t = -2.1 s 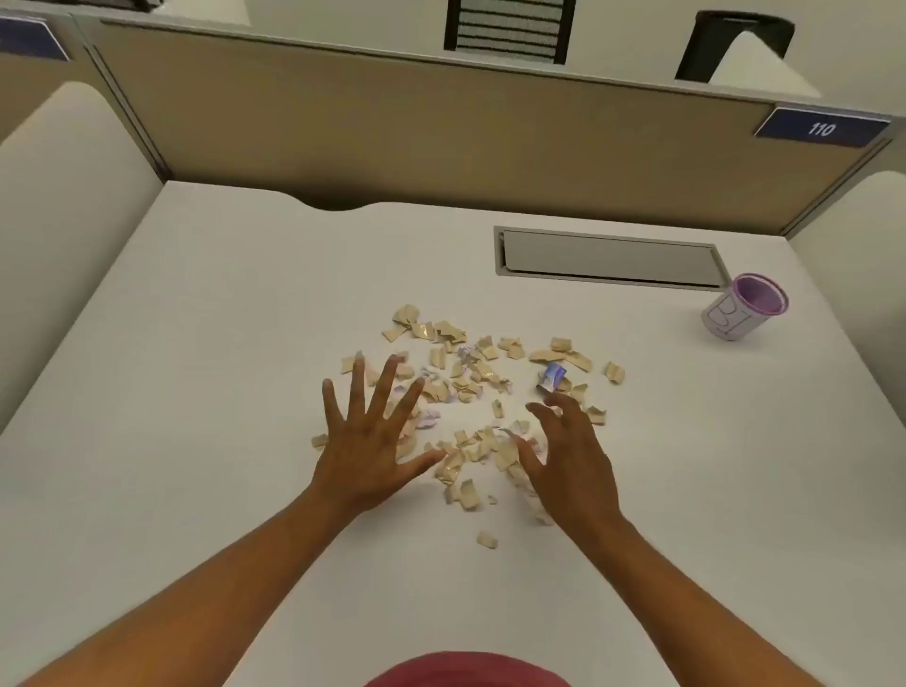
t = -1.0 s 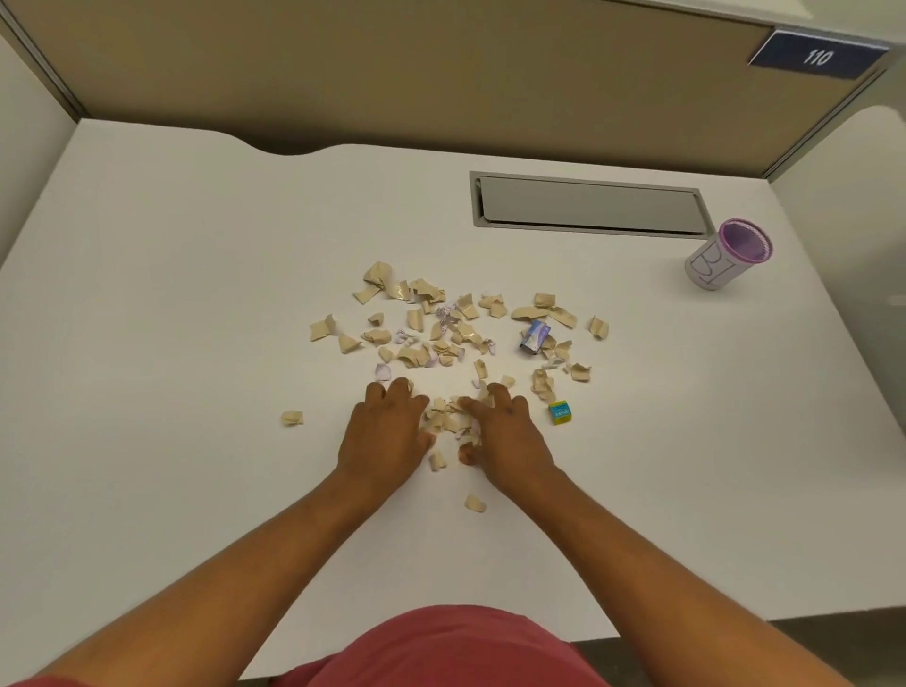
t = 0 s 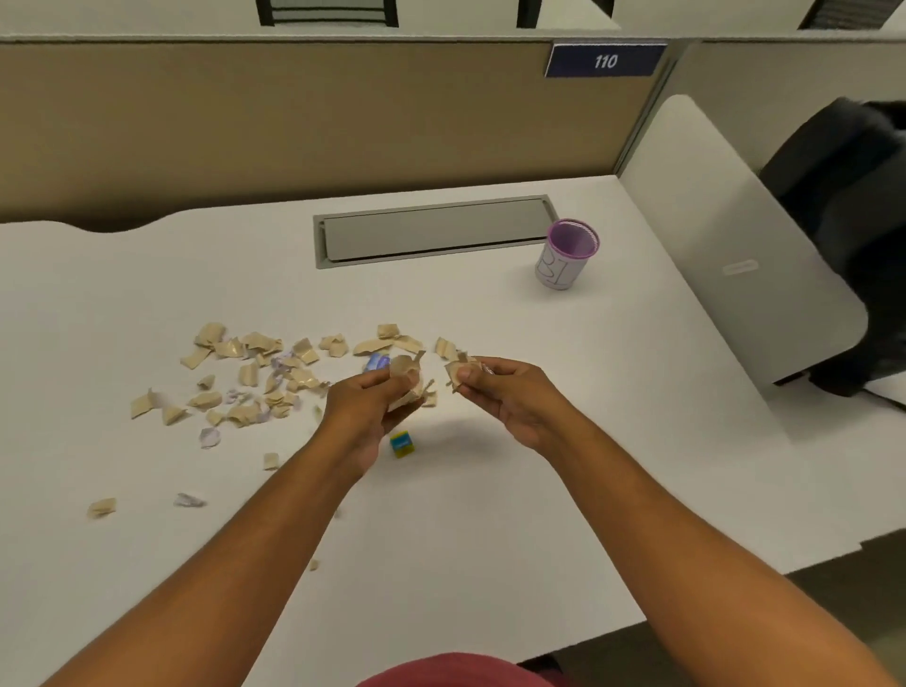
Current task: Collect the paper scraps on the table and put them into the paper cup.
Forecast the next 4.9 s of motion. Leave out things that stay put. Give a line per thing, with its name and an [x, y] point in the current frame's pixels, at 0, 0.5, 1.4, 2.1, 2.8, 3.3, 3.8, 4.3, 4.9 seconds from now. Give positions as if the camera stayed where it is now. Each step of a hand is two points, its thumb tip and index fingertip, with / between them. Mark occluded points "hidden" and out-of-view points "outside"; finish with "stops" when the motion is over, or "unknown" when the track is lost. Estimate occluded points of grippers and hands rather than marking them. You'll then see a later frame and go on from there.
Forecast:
bunch of beige paper scraps: [408, 375] [515, 288] [575, 235] [580, 250] [570, 252] [570, 252] [570, 252] [570, 252] hidden
bunch of beige paper scraps: [457, 373] [589, 236] [575, 250] hidden hidden hidden hidden hidden hidden
single beige paper scrap: hidden hidden hidden [543, 292] [541, 307] [569, 246] hidden hidden hidden
bunch of beige paper scraps: hidden hidden hidden hidden hidden hidden hidden [399, 398] [309, 394]
left hand: [415, 379]/[414, 376] [525, 289]/[519, 287] [589, 223]/[579, 225] [582, 236]/[588, 229] [547, 342]/[508, 304] [545, 349]/[507, 302] [403, 368]/[402, 356] [344, 431]/[318, 405] [234, 385]/[197, 356]
right hand: [462, 375]/[459, 367] [584, 237]/[592, 233] [620, 278]/[618, 269] [589, 330]/[590, 320] [549, 309]/[540, 305] [574, 245]/[568, 242] [451, 324]/[443, 306] [388, 415]/[396, 365] [282, 368]/[318, 326]

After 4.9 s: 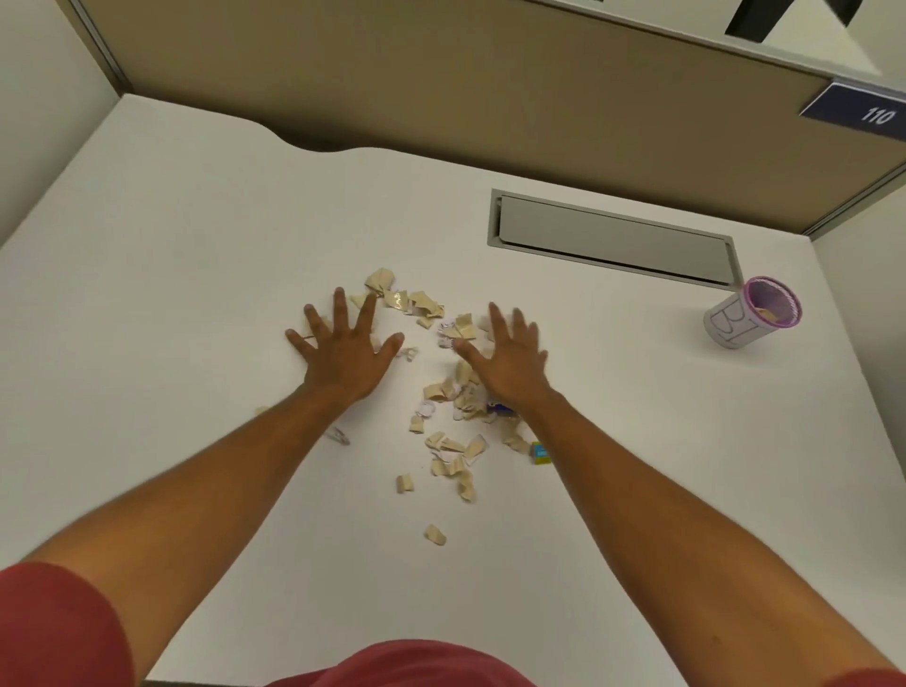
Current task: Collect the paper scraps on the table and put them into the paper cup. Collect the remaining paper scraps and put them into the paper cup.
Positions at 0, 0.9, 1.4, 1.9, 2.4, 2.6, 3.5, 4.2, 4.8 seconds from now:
blue and white eraser: [501, 409] [501, 409] [501, 409] [501, 409] [501, 409] [501, 409] [501, 409] [501, 409] [495, 434]
bunch of beige paper scraps: hidden [439, 414] [481, 385] [635, 346] [777, 300] [767, 294] [778, 307] [771, 308] [771, 308]
bunch of beige paper scraps: [467, 371] [460, 408] [524, 382] [686, 353] [799, 302] [773, 305] [781, 315] hidden hidden
bunch of beige paper scraps: hidden hidden hidden hidden hidden hidden [558, 422] [558, 422] [511, 415]
left hand: [401, 338]/[370, 298] [426, 416]/[438, 420] [475, 393]/[479, 381] [641, 353]/[636, 346] [779, 297]/[781, 298] [769, 292]/[762, 291] [802, 300]/[793, 281] [615, 323]/[620, 316] [493, 484]/[468, 403]
right hand: [457, 339]/[491, 306] [474, 424]/[461, 425] [522, 386]/[523, 378] [682, 361]/[680, 347] [802, 306]/[806, 295] [776, 288]/[778, 282] [792, 406]/[780, 395] [688, 434]/[684, 411] [503, 473]/[520, 381]

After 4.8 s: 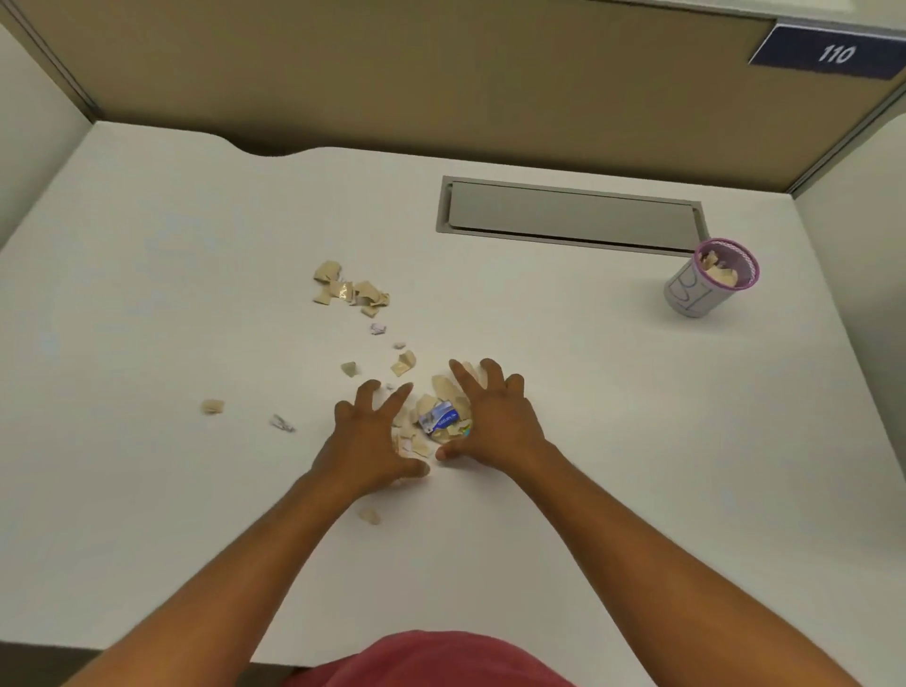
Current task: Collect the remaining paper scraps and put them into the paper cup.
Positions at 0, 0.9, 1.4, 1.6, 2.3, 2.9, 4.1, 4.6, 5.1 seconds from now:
bunch of beige and white paper scraps: [411, 432] [407, 389] [565, 305] [645, 275] [713, 258] [723, 260] [717, 271] stops
bunch of beige paper scraps: [453, 397] [481, 387] [627, 326] [701, 293] [724, 269] [732, 269] [717, 272] stops
left hand: [426, 463]/[405, 386] [396, 386]/[400, 379] [557, 313]/[563, 304] [639, 281]/[643, 273] [728, 242]/[713, 231] [741, 254]/[737, 234] [660, 377]/[622, 311] [658, 401]/[623, 316] [657, 408]/[627, 318]
right hand: [437, 452]/[456, 361] [474, 395]/[480, 383] [626, 327]/[625, 316] [699, 292]/[698, 280] [744, 259]/[751, 227] [765, 252]/[763, 232] [742, 259]/[727, 252] [780, 304]/[775, 295] [749, 299]/[738, 302]

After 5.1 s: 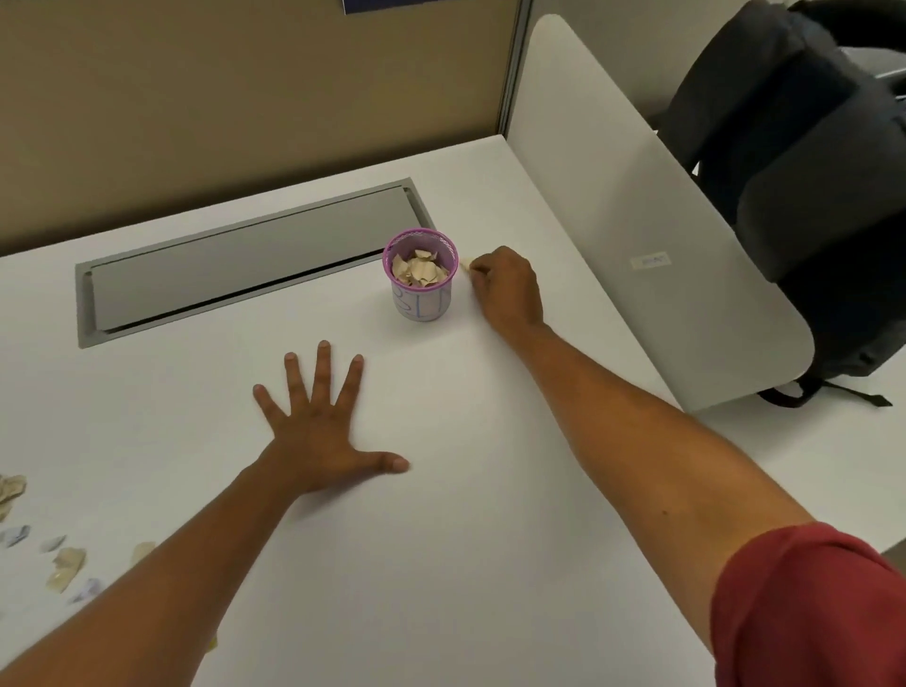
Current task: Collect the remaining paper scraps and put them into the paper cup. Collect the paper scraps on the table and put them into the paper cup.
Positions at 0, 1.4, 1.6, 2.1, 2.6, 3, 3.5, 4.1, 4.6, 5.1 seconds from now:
blue and white eraser: [110, 612] [110, 612] [110, 612] [110, 612] [110, 612] [110, 612] [110, 612] [119, 615] [139, 621] [160, 626]
single beige paper scrap: [467, 266] [415, 247] hidden hidden hidden hidden hidden hidden hidden hidden
bunch of beige paper scraps: hidden hidden hidden [107, 615] [107, 615] [107, 615] [107, 615] [107, 615] [33, 657] [77, 658]
left hand: [411, 460]/[356, 356] [399, 452]/[351, 353] [325, 445]/[315, 372] outside outside outside outside outside outside outside
right hand: [481, 274]/[477, 280] [435, 240]/[427, 236] [385, 339]/[369, 336] outside outside outside outside [116, 582]/[133, 553] outside outside

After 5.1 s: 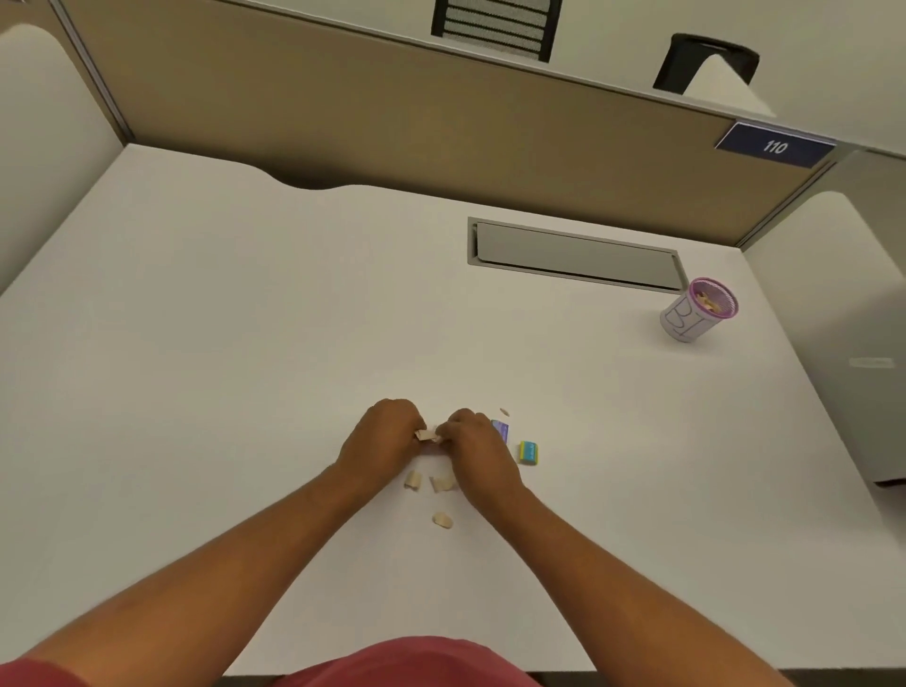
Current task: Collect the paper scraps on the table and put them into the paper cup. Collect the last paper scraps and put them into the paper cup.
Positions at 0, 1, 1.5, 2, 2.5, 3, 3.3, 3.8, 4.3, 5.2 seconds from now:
blue and white eraser: [500, 431] [500, 431] [500, 431] [500, 431] [500, 431] [500, 431] [500, 431] [500, 431] [500, 431] [524, 445]
bunch of beige paper scraps: [423, 435] [672, 317] [732, 277] [713, 282] [725, 296] [716, 310] [724, 303] [719, 308] [710, 303] [710, 303]
bunch of beige paper scraps: [442, 436] [719, 341] [705, 297] [704, 305] [725, 309] hidden hidden hidden hidden hidden
left hand: [432, 439]/[406, 450] [680, 327]/[670, 328] [737, 286]/[737, 285] [719, 289]/[709, 288] [723, 290]/[715, 288] [709, 317]/[702, 300] [719, 303]/[717, 292] [712, 310]/[709, 303] [674, 310]/[672, 304] [458, 491]/[438, 437]
right hand: [454, 448]/[443, 449] [725, 337]/[716, 330] [708, 291]/[707, 290] [703, 309]/[694, 300] [740, 373]/[736, 359] [723, 393]/[724, 377] [721, 392]/[725, 371] [711, 391]/[717, 366] [715, 395]/[714, 376] [525, 468]/[518, 457]

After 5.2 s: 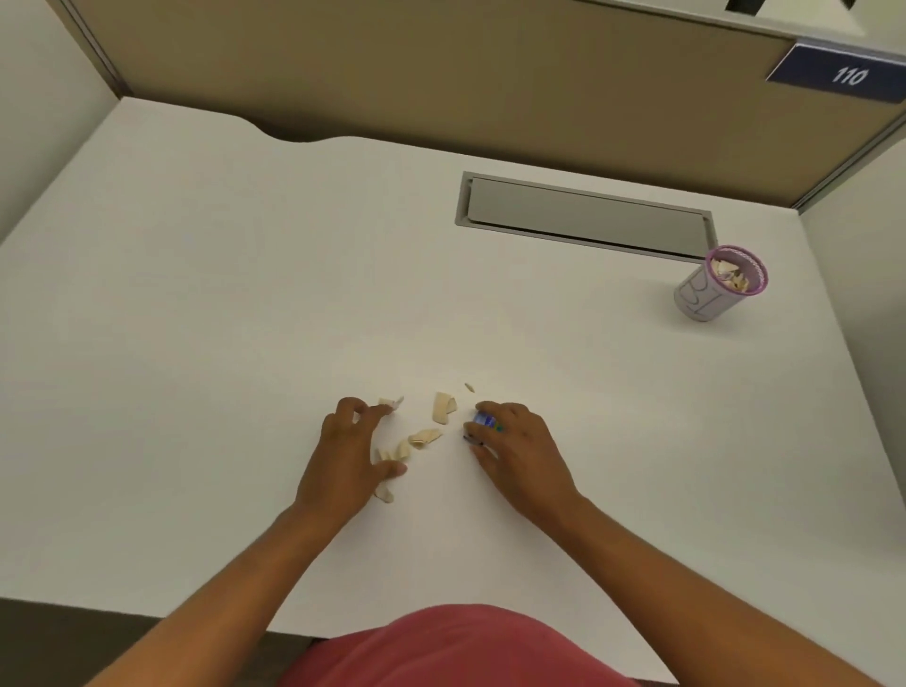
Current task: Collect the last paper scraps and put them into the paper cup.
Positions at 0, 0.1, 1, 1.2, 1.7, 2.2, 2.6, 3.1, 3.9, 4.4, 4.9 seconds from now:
small bunch of beige paper scraps: [396, 450] [407, 436] [391, 426] [391, 426] [402, 427] [404, 433] [384, 412] [367, 426] [358, 418] [371, 399] [549, 341]
small bunch of beige paper scraps: [444, 408] [444, 408] [421, 430] [423, 430] [421, 435] [422, 443] [455, 428] [426, 429] [390, 486] [448, 423] [641, 352]
left hand: [404, 466]/[391, 409] [407, 451]/[402, 405] [370, 495]/[374, 406] [389, 460]/[380, 389] [396, 437]/[416, 393] [393, 428]/[386, 439] [380, 421]/[381, 422] [363, 431]/[364, 429] [355, 428]/[358, 424] [367, 408]/[370, 405] [544, 352]/[539, 349]
right hand: [480, 448]/[475, 435] [489, 452]/[486, 435] [388, 502]/[435, 406] [382, 486]/[431, 408] [394, 448]/[430, 410] [433, 451]/[429, 451] [449, 430]/[448, 420] [446, 432]/[424, 402] [397, 498]/[398, 497] [448, 428]/[449, 420] [645, 359]/[646, 349]

